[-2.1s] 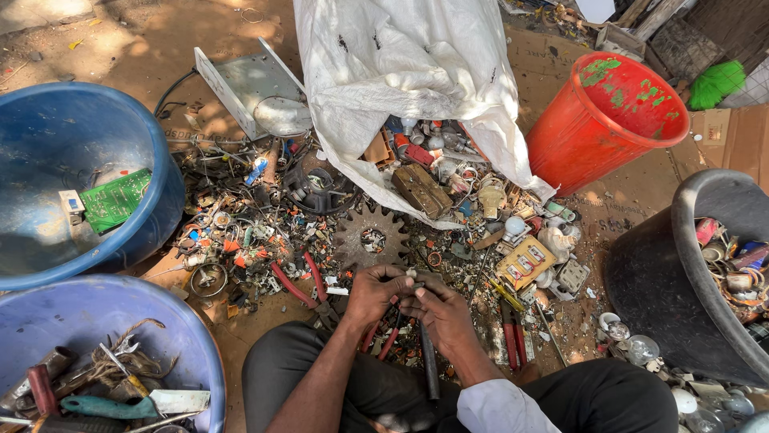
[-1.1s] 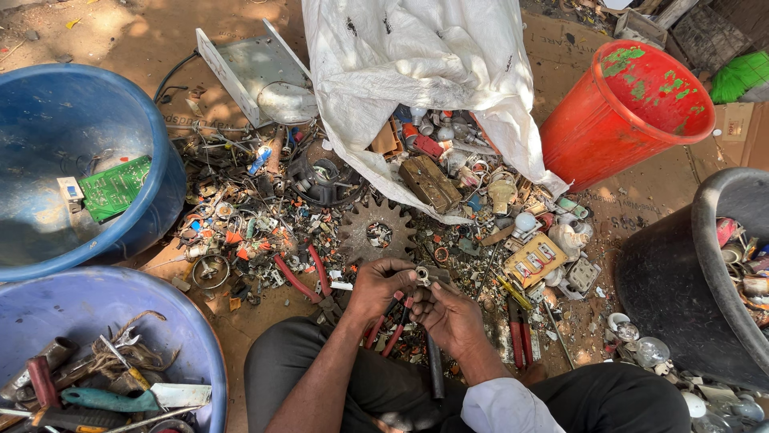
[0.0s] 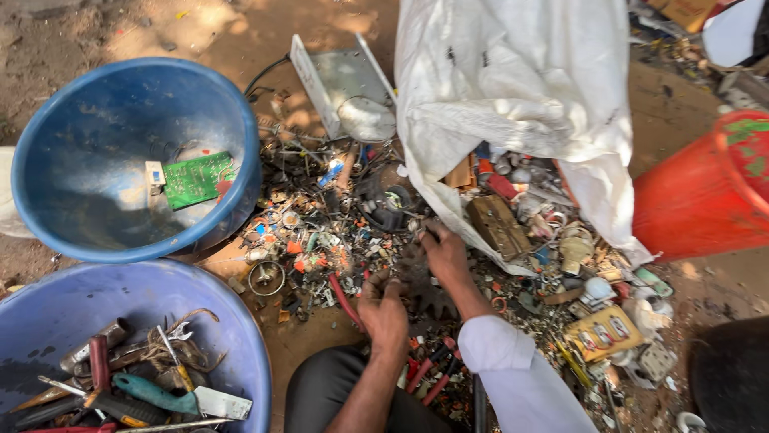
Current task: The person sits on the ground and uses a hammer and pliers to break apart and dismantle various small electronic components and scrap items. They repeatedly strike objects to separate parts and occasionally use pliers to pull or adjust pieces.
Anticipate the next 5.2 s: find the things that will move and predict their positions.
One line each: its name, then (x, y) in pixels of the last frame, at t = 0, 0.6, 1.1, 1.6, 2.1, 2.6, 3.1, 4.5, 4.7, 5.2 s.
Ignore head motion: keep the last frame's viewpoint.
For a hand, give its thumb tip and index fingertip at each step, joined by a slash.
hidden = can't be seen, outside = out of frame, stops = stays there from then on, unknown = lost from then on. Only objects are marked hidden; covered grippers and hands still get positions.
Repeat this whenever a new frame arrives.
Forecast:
hammer with dark handle: (479, 391) (479, 391) (479, 391) (479, 391) (479, 391) (479, 391) (479, 391) (479, 391) (482, 363) (506, 354)
small round metal socket piece: (416, 225) (407, 225) (462, 301) (489, 335) (492, 344) (493, 342) (490, 341) (442, 314) (428, 296) (421, 291)
left hand: (395, 281)/(393, 273) (390, 275)/(390, 267) (456, 307)/(458, 300) (481, 339)/(483, 331) (483, 346)/(485, 335) (485, 347)/(486, 335) (483, 348)/(484, 339) (450, 322)/(447, 297) (420, 306)/(415, 277) (421, 300)/(411, 273)
right hand: (423, 235)/(424, 224) (412, 237)/(411, 228) (470, 316)/(466, 307) (501, 352)/(491, 334) (501, 359)/(494, 340) (495, 355)/(498, 337) (495, 351)/(489, 336) (472, 355)/(474, 329) (472, 360)/(487, 344) (489, 357)/(500, 340)

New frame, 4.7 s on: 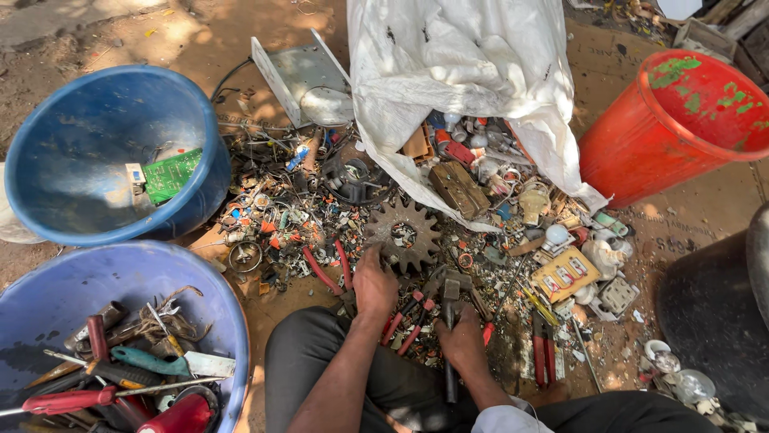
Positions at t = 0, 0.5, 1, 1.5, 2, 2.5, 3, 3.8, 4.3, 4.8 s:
hammer with dark handle: (451, 319) (463, 302) (436, 283) (442, 279) (445, 279) (426, 276) (438, 279) (436, 278) (426, 278) (439, 276)
right hand: (442, 318)/(456, 303) (448, 307)/(460, 293) (426, 300)/(444, 269) (433, 295)/(450, 267) (438, 300)/(448, 278) (425, 297)/(441, 268) (431, 296)/(448, 269) (428, 297)/(445, 269) (424, 296)/(441, 269) (432, 295)/(446, 270)

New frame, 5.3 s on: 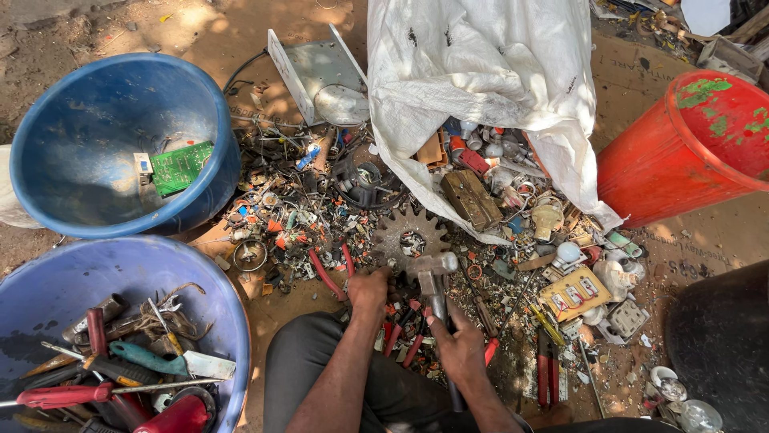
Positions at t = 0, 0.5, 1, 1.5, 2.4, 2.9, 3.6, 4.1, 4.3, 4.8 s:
hammer with dark handle: (437, 301) (430, 293) (431, 284) (435, 279) (416, 287) (423, 288) (459, 333) (455, 315) (452, 291) (443, 293)
small round metal socket piece: (390, 263) (394, 265) (391, 268) (393, 264) (373, 260) (375, 258) (395, 258) (393, 267) stops
left hand: (388, 270)/(387, 272) (388, 269)/(384, 266) (388, 269)/(381, 261) (389, 266)/(382, 259) (364, 262)/(363, 262) (362, 261)/(361, 260) (392, 264)/(392, 251) (395, 274)/(389, 260) stops
right hand: (432, 321)/(444, 294) (429, 314)/(443, 285) (431, 308)/(447, 277) (436, 306)/(451, 272) (429, 309)/(437, 274) (434, 312)/(442, 279) (452, 346)/(457, 326) (445, 337)/(458, 306) (441, 317)/(456, 284) (435, 316)/(452, 285)

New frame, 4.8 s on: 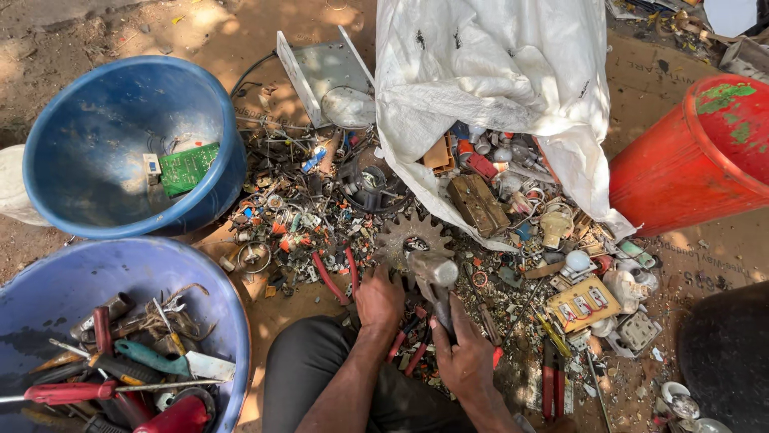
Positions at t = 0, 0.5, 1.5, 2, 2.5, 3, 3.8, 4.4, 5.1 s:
hammer with dark handle: (441, 301) (429, 300) (448, 316) (449, 318) (451, 320) (472, 340) (472, 364) stops
cream plastic lamp holder with orange ring: (555, 224) (555, 224) (555, 224) (555, 224) (555, 224) (555, 224) (555, 224) (553, 218) (504, 287)
left hand: (394, 274)/(388, 262) (394, 278)/(387, 264) (371, 238)/(368, 240) (351, 202)/(349, 208) (411, 295)/(406, 291) (425, 272)/(412, 262) (418, 266)/(408, 256) stops
right hand: (433, 323)/(452, 292) (433, 321)/(445, 290) (443, 330)/(443, 322) (441, 334)/(444, 317) (451, 342)/(456, 319) (485, 333)/(502, 322) (487, 263)/(492, 255) (543, 230)/(572, 211) (510, 292)/(523, 273)

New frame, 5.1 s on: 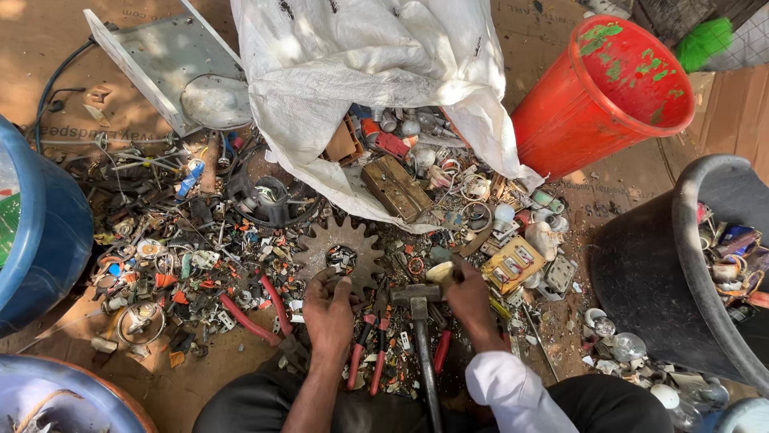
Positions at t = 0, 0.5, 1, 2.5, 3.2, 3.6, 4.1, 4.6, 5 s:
cream plastic lamp holder with orange ring: (441, 272) (449, 252) (429, 321) (437, 374) (422, 351) stops
left hand: (346, 282)/(337, 273) (362, 287)/(360, 278) (418, 326)/(416, 295) (440, 373)/(424, 345) (396, 316)/(395, 335) (396, 316)/(394, 322) stops
right hand: (447, 276)/(456, 254) (445, 270)/(459, 243) (445, 317)/(425, 309) (440, 334)/(424, 349) (414, 368)/(423, 329) (423, 367)/(420, 342) (432, 373)/(436, 348) (430, 348)/(426, 327) (433, 358)/(421, 351)

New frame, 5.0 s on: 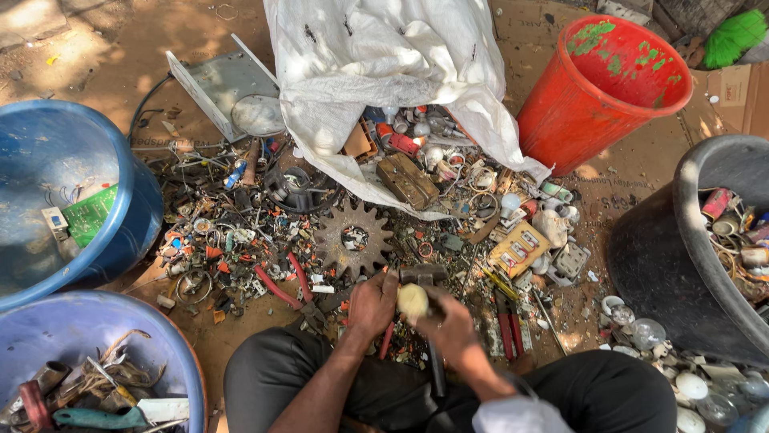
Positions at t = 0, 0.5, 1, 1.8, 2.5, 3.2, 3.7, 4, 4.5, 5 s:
cream plastic lamp holder cap: hidden hidden hidden hidden (417, 304) (420, 301) (419, 302) (422, 301) (443, 300) (436, 307)
left hand: (389, 274)/(391, 288) (383, 271)/(387, 280) (391, 272)/(394, 289) (389, 273)/(388, 289) (378, 261)/(391, 277) (408, 316)/(400, 291) (406, 317)/(401, 294) (404, 318)/(398, 299) (404, 312)/(399, 290) (410, 319)/(405, 282)
right hand: (422, 307)/(412, 302) (415, 315)/(412, 293) (426, 297)/(414, 296) (405, 320)/(410, 293) (407, 318)/(427, 287) (423, 312)/(418, 292) (420, 307)/(418, 298) (424, 313)/(423, 301) (440, 301)/(435, 287) (411, 312)/(412, 302)

